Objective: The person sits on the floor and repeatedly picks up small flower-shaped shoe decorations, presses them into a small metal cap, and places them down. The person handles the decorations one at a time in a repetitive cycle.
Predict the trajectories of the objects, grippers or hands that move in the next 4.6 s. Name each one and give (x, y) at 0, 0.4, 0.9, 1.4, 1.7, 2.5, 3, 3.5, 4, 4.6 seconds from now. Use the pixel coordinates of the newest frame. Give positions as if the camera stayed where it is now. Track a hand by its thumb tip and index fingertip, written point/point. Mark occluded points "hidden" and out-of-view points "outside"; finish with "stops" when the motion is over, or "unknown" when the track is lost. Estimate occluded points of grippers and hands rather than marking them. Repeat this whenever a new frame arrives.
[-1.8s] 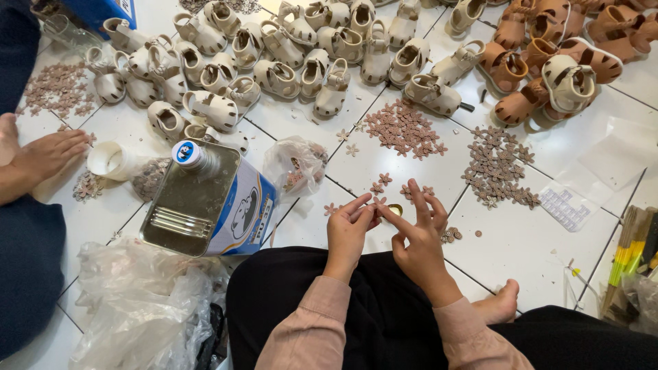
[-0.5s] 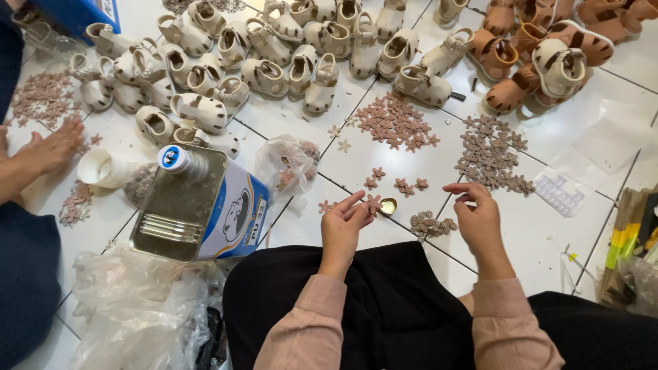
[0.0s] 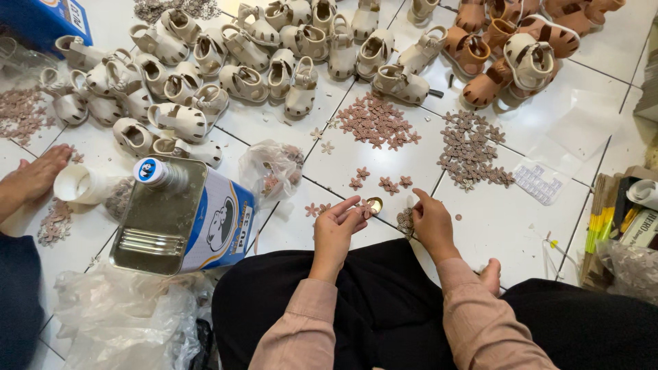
pink flower decoration: (364, 208) (364, 208) (365, 211) (368, 212) (370, 212) (368, 207) (366, 211) (372, 192) (374, 183) (374, 183)
small round flower center: hidden hidden hidden (409, 206) (378, 205) (367, 206) hidden hidden hidden hidden
left hand: (358, 208)/(360, 197) (359, 209)/(360, 198) (359, 210)/(360, 198) (362, 210)/(363, 197) (362, 210)/(363, 197) (358, 206)/(359, 192) (369, 212)/(357, 192) (356, 205)/(334, 181) (360, 208)/(359, 200) (357, 204)/(353, 196)
right hand: (413, 207)/(411, 185) (413, 205)/(411, 178) (415, 205)/(415, 176) (411, 203)/(419, 181) (383, 209)/(393, 185) (392, 215)/(386, 191) (409, 207)/(405, 184) (380, 192)/(388, 175) (408, 199)/(410, 182) (384, 216)/(372, 202)

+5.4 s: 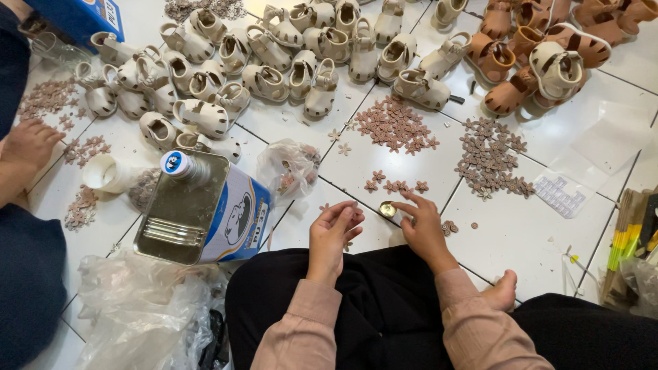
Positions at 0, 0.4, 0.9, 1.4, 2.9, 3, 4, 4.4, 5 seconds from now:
pink flower decoration: (355, 209) (366, 207) (374, 209) (372, 208) (372, 205) (373, 206) (375, 204) (380, 207) (386, 210)
left hand: (348, 209)/(354, 205) (358, 211)/(359, 200) (369, 209)/(368, 197) (367, 209)/(366, 196) (366, 209)/(365, 196) (367, 209)/(367, 196) (369, 209)/(367, 197) (376, 209)/(375, 197) (381, 211)/(379, 197)
right hand: (403, 216)/(389, 200) (404, 223)/(389, 206) (408, 224)/(391, 203) (397, 230)/(375, 206) (399, 230)/(374, 209) (399, 230)/(373, 208) (456, 208)/(457, 184) (434, 205)/(435, 182) (398, 212)/(410, 182)

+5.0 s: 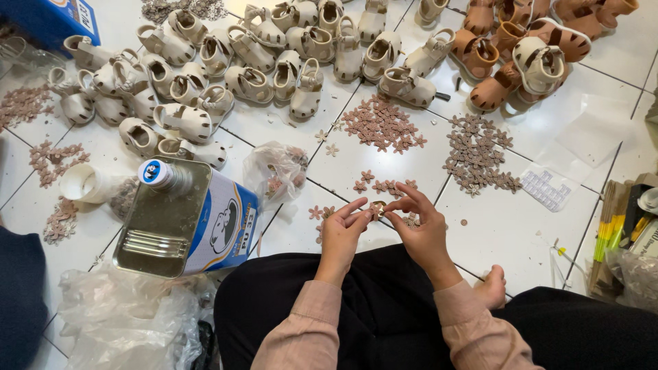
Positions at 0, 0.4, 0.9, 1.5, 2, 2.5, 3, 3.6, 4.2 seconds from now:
pink flower decoration: (374, 212) (377, 215) (375, 215) (372, 213) (379, 215) (380, 198) (382, 181) stops
left hand: (369, 213)/(367, 199) (375, 216)/(374, 199) (373, 215)/(367, 200) (372, 215)/(362, 198) (376, 216)/(362, 196) (367, 209)/(340, 184) (331, 202)/(327, 208) (336, 208)/(330, 210) (337, 205)/(335, 205)
right hand: (386, 214)/(397, 184) (384, 213)/(399, 182) (407, 202)/(415, 178) (406, 203)/(409, 182) (392, 213)/(391, 193) (390, 196)/(393, 180) (421, 204)/(427, 190) (382, 220)/(376, 204) (382, 222)/(375, 207)

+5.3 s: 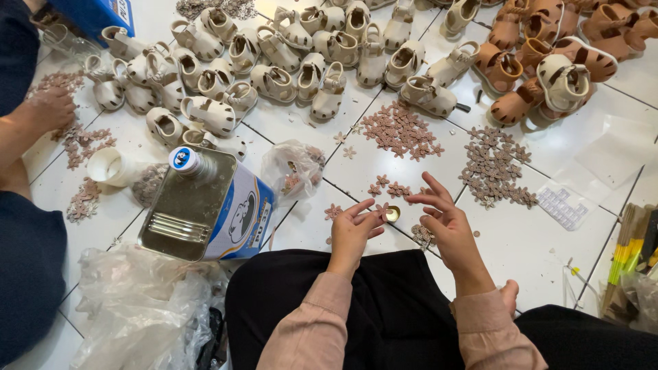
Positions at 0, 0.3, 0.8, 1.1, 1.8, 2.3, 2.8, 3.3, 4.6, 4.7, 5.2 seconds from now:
small round flower center: hidden hidden hidden hidden hidden hidden hidden (436, 208) (390, 215) (391, 215) hidden
left hand: (375, 214)/(374, 200) (373, 211)/(372, 198) (371, 210)/(369, 197) (369, 210)/(368, 197) (371, 210)/(370, 197) (371, 211)/(370, 198) (376, 211)/(373, 198) (378, 212)/(377, 198) (383, 214)/(383, 197) (385, 214)/(383, 198) (389, 217)/(376, 193)
right hand: (422, 221)/(409, 203) (403, 233)/(384, 210) (404, 233)/(380, 206) (406, 233)/(384, 204) (405, 234)/(377, 210) (403, 234)/(378, 212) (453, 215)/(451, 196) (435, 207)/(443, 187) (420, 209)/(434, 181) (426, 209)/(436, 181) (418, 215)/(416, 189)

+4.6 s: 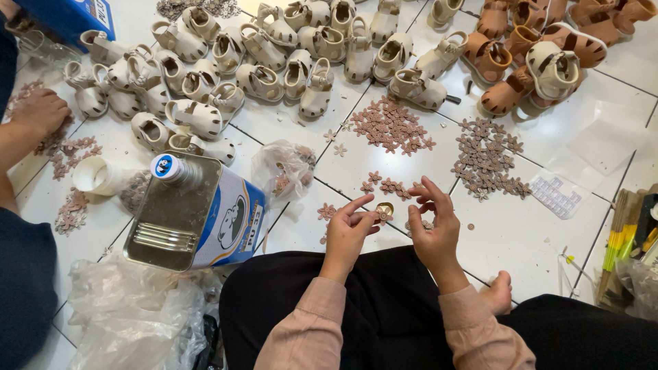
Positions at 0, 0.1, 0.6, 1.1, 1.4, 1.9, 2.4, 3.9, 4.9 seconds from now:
pink flower decoration: (381, 214) (382, 214) (381, 215) (383, 219) (398, 189) (400, 187) (400, 187) hidden hidden
left hand: (374, 213)/(373, 195) (376, 213)/(373, 196) (380, 216)/(367, 192) (383, 221)/(369, 194) (344, 207)/(334, 189) (329, 202)/(327, 198) (344, 203)/(336, 199) (367, 205)/(365, 190) (367, 203)/(360, 186)
right hand: (411, 207)/(423, 178) (417, 207)/(425, 177) (409, 212)/(406, 186) (389, 215)/(390, 196) (398, 186)/(407, 174) (432, 210)/(436, 196) (394, 220)/(384, 205) (409, 220)/(395, 200) (401, 226)/(378, 202)

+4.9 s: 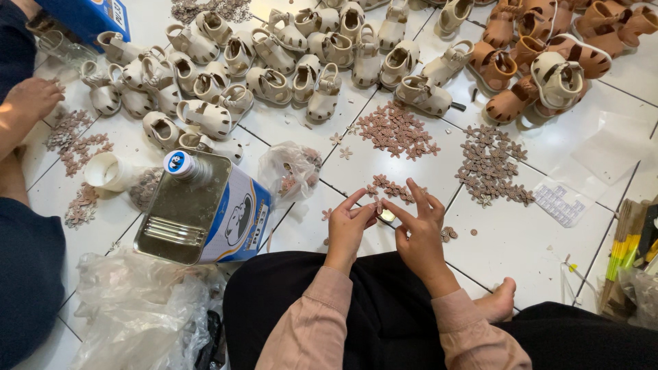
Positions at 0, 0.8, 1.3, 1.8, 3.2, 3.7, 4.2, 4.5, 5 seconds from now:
pink flower decoration: (377, 206) (378, 205) (380, 204) (381, 206) (384, 207) (393, 210) (396, 215) (399, 215) (391, 211)
small round flower center: hidden hidden hidden hidden (452, 230) (417, 212) (399, 213) (398, 214) (391, 211)
left hand: (372, 204)/(366, 188) (374, 205)/(368, 187) (373, 205)/(367, 188) (375, 205)/(368, 188) (379, 207)/(374, 191) (389, 210)/(383, 190) (394, 212)/(388, 193) (390, 211)/(389, 191) (387, 205)/(380, 186)
right hand: (405, 228)/(383, 203) (403, 229)/(379, 205) (407, 229)/(383, 207) (405, 227)/(384, 208) (452, 228)/(459, 210) (419, 215)/(428, 189) (406, 214)/(419, 186) (416, 209)/(433, 183) (425, 208)/(424, 190)

